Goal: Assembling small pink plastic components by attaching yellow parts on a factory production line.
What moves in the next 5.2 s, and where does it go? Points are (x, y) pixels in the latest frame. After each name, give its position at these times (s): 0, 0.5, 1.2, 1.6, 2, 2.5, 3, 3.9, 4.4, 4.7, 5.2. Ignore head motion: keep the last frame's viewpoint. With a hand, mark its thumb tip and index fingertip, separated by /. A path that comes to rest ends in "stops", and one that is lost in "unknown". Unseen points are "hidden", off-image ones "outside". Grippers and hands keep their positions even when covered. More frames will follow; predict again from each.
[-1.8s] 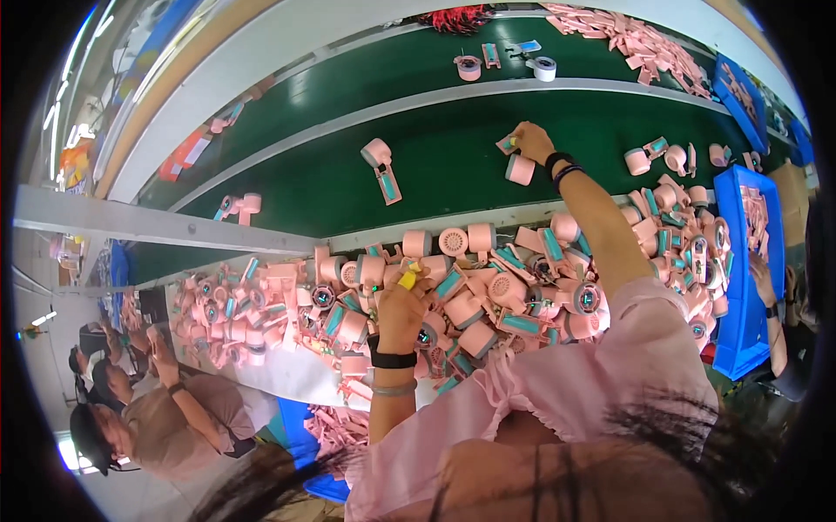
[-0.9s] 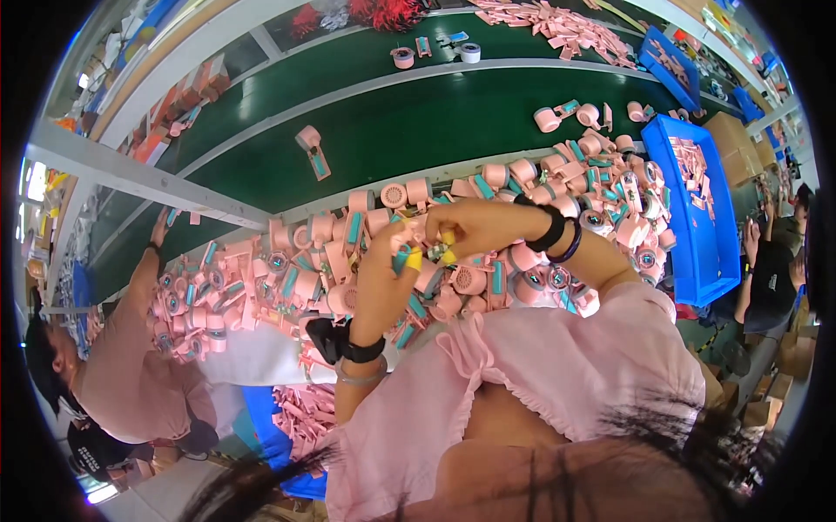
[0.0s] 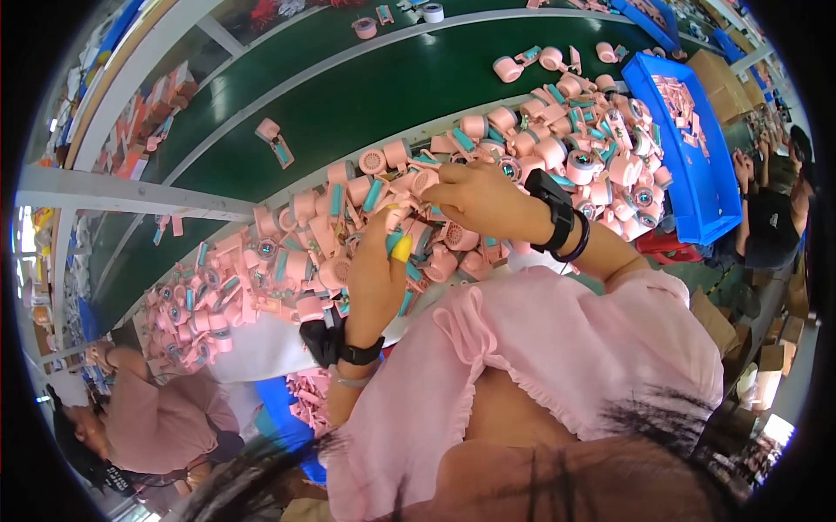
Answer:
pink handheld fan assembly: (411, 228) (416, 237) (424, 232) (435, 231) (435, 229) (436, 224) (437, 218) (391, 106) (319, 83) (304, 134) (304, 134)
pink handheld fan assembly: (513, 65) (513, 65) (513, 65) (513, 65) (513, 65) (513, 65) (513, 65) (513, 65) (439, 88) (418, 102) (440, 179)
left hand: (398, 244)/(388, 211) (384, 232)/(399, 225) (405, 250)/(398, 214) (417, 254)/(408, 215) (420, 254)/(411, 216) (419, 244)/(417, 222) (419, 244)/(418, 226) (347, 139)/(361, 143) (327, 143)/(317, 133) (408, 156)/(388, 133) (413, 180)/(421, 169)
right hand: (445, 216)/(428, 208) (434, 222)/(415, 209) (439, 234)/(429, 223) (437, 236)/(431, 228) (436, 236)/(434, 228) (438, 237)/(433, 229) (442, 237)/(437, 229) (456, 128)/(448, 120) (461, 88)/(461, 84) (420, 103)/(420, 105) (440, 155)/(429, 151)

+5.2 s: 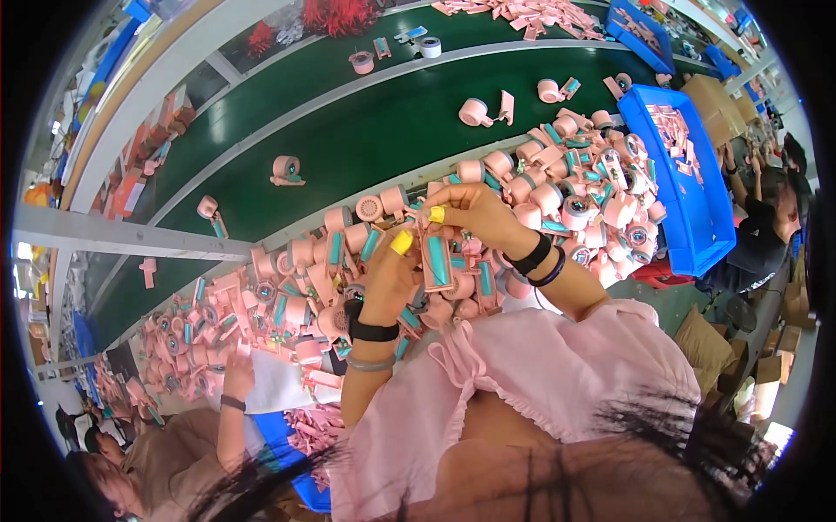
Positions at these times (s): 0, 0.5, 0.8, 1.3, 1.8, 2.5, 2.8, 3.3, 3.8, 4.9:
pink handheld fan assembly: (432, 248) (507, 343) (543, 362) (553, 359) (551, 370) (515, 391) (517, 392) (558, 346) (550, 349) (568, 285)
left hand: (406, 238)/(414, 225) (446, 273)/(456, 263) (439, 281)/(443, 269) (447, 328)/(442, 326) (448, 347)/(445, 348) (451, 407)/(461, 386) (457, 411)/(466, 396) (439, 430)/(447, 418) (440, 406)/(444, 395) (471, 285)/(468, 254)
right hand: (433, 214)/(422, 209) (453, 250)/(438, 236) (471, 277)/(451, 257) (483, 317)/(479, 306) (474, 334)/(440, 319) (493, 372)/(451, 371) (500, 382)/(460, 380) (515, 360)/(492, 336) (510, 348)/(491, 299) (499, 295)/(488, 249)

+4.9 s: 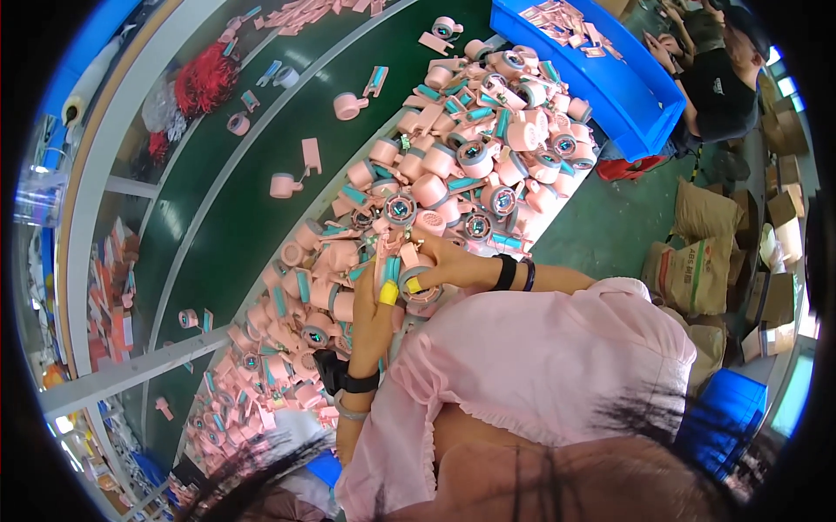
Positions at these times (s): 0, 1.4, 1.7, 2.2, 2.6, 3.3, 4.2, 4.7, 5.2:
pink handheld fan assembly: (408, 274) (579, 47) (579, 47) hidden hidden hidden hidden hidden hidden
pink handheld fan assembly: (293, 175) (293, 175) (293, 175) (254, 221) (252, 291) (326, 361) (304, 352) (305, 348) (308, 346)
left hand: (386, 286)/(373, 257) (385, 307)/(387, 283) (365, 304)/(365, 285) (336, 313)/(333, 297) (317, 291)/(267, 288) (323, 332)/(288, 306) (326, 333)/(314, 305) (345, 335)/(322, 301) (349, 331)/(327, 300)
right hand: (412, 285)/(390, 244) (525, 60)/(516, 56) (320, 180)/(308, 181) (268, 198)/(259, 199) (296, 249)/(287, 257) (378, 326)/(364, 321) (356, 306)/(331, 306) (355, 308)/(338, 314) (358, 314)/(344, 315)

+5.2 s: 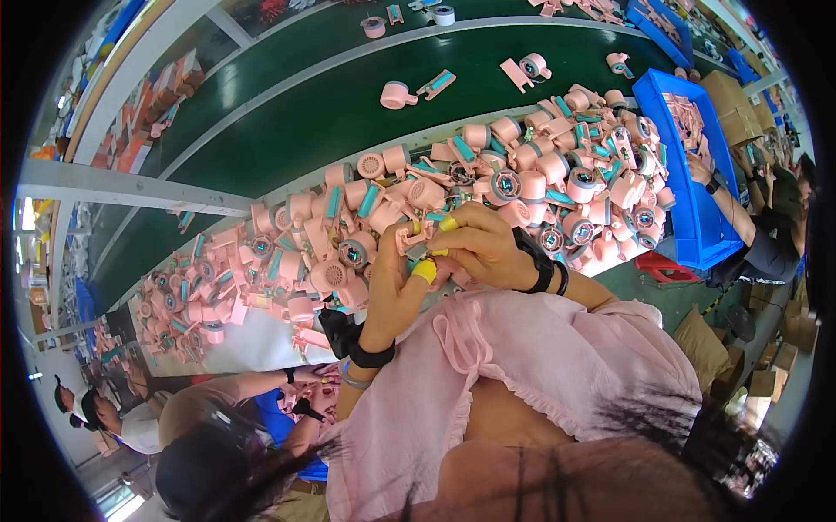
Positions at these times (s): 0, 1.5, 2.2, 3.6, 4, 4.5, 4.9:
pink handheld fan assembly: (426, 253) (424, 237) (308, 125) (265, 149) stops
pink handheld fan assembly: (411, 91) (411, 91) (361, 98) (421, 250) (460, 274) (419, 253) (418, 246)
left hand: (421, 265)/(417, 224) (420, 247)/(424, 226) (318, 135)/(308, 132) (427, 246)/(412, 205) (414, 268)/(402, 232) (402, 241)/(403, 221) (411, 254)/(407, 217)
right hand: (442, 253)/(435, 246) (442, 247)/(433, 241) (391, 113)/(376, 111) (441, 219)/(434, 214) (469, 261)/(459, 265) (440, 239)/(436, 231) (436, 248)/(428, 238)

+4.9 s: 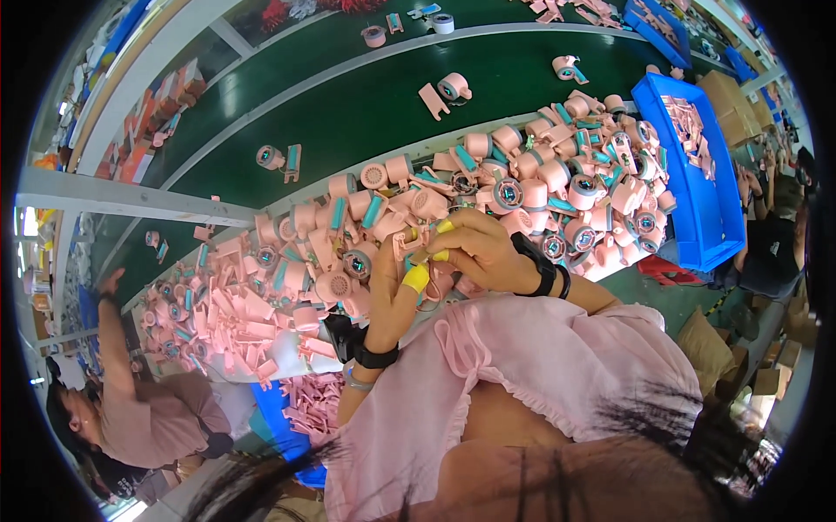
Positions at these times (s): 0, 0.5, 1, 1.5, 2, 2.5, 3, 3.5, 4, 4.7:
pink handheld fan assembly: (423, 258) (425, 254) (423, 261) (427, 254) (339, 156) (250, 155) stops
pink handheld fan assembly: (445, 93) (445, 93) (445, 93) (445, 93) (445, 93) (393, 86) (318, 93) (357, 224) (397, 288) (402, 256)
left hand: (416, 265)/(411, 228) (423, 270)/(421, 230) (428, 263)/(425, 239) (425, 260)/(425, 240) (331, 145)/(344, 151) (342, 175)/(340, 162) (367, 195)/(336, 166) (414, 252)/(392, 204) (394, 235)/(410, 220) (420, 261)/(414, 219)
right hand: (440, 258)/(432, 249) (443, 257)/(435, 248) (446, 257)/(437, 250) (446, 259)/(439, 250) (449, 135)/(443, 130) (423, 121)/(422, 119) (400, 142)/(394, 144) (457, 228)/(444, 223) (442, 227)/(428, 214) (443, 242)/(434, 236)

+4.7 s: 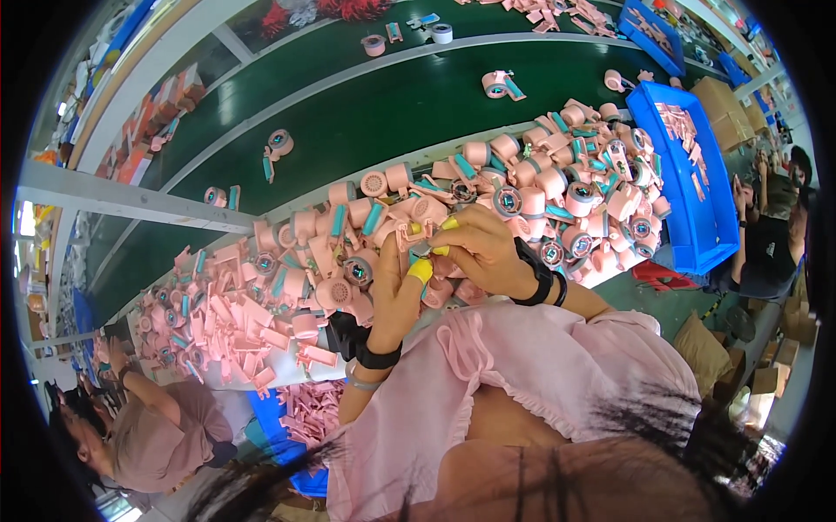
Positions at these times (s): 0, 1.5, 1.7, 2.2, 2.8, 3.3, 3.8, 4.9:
pink handheld fan assembly: (426, 253) (431, 257) (432, 258) (432, 256) (437, 248) (442, 254) (450, 258) (471, 269)
left hand: (422, 268)/(416, 226) (429, 262)/(426, 243) (429, 261)/(427, 241) (428, 263)/(422, 247) (435, 259)/(434, 249) (439, 259)/(441, 241) (447, 268)/(445, 251) (456, 275)/(456, 265)
right hand: (445, 249)/(436, 242) (451, 254)/(440, 246) (450, 255)/(441, 248) (449, 260)/(441, 251) (457, 255)/(448, 251) (459, 261)/(450, 253) (461, 268)/(456, 262) (470, 278)/(467, 272)

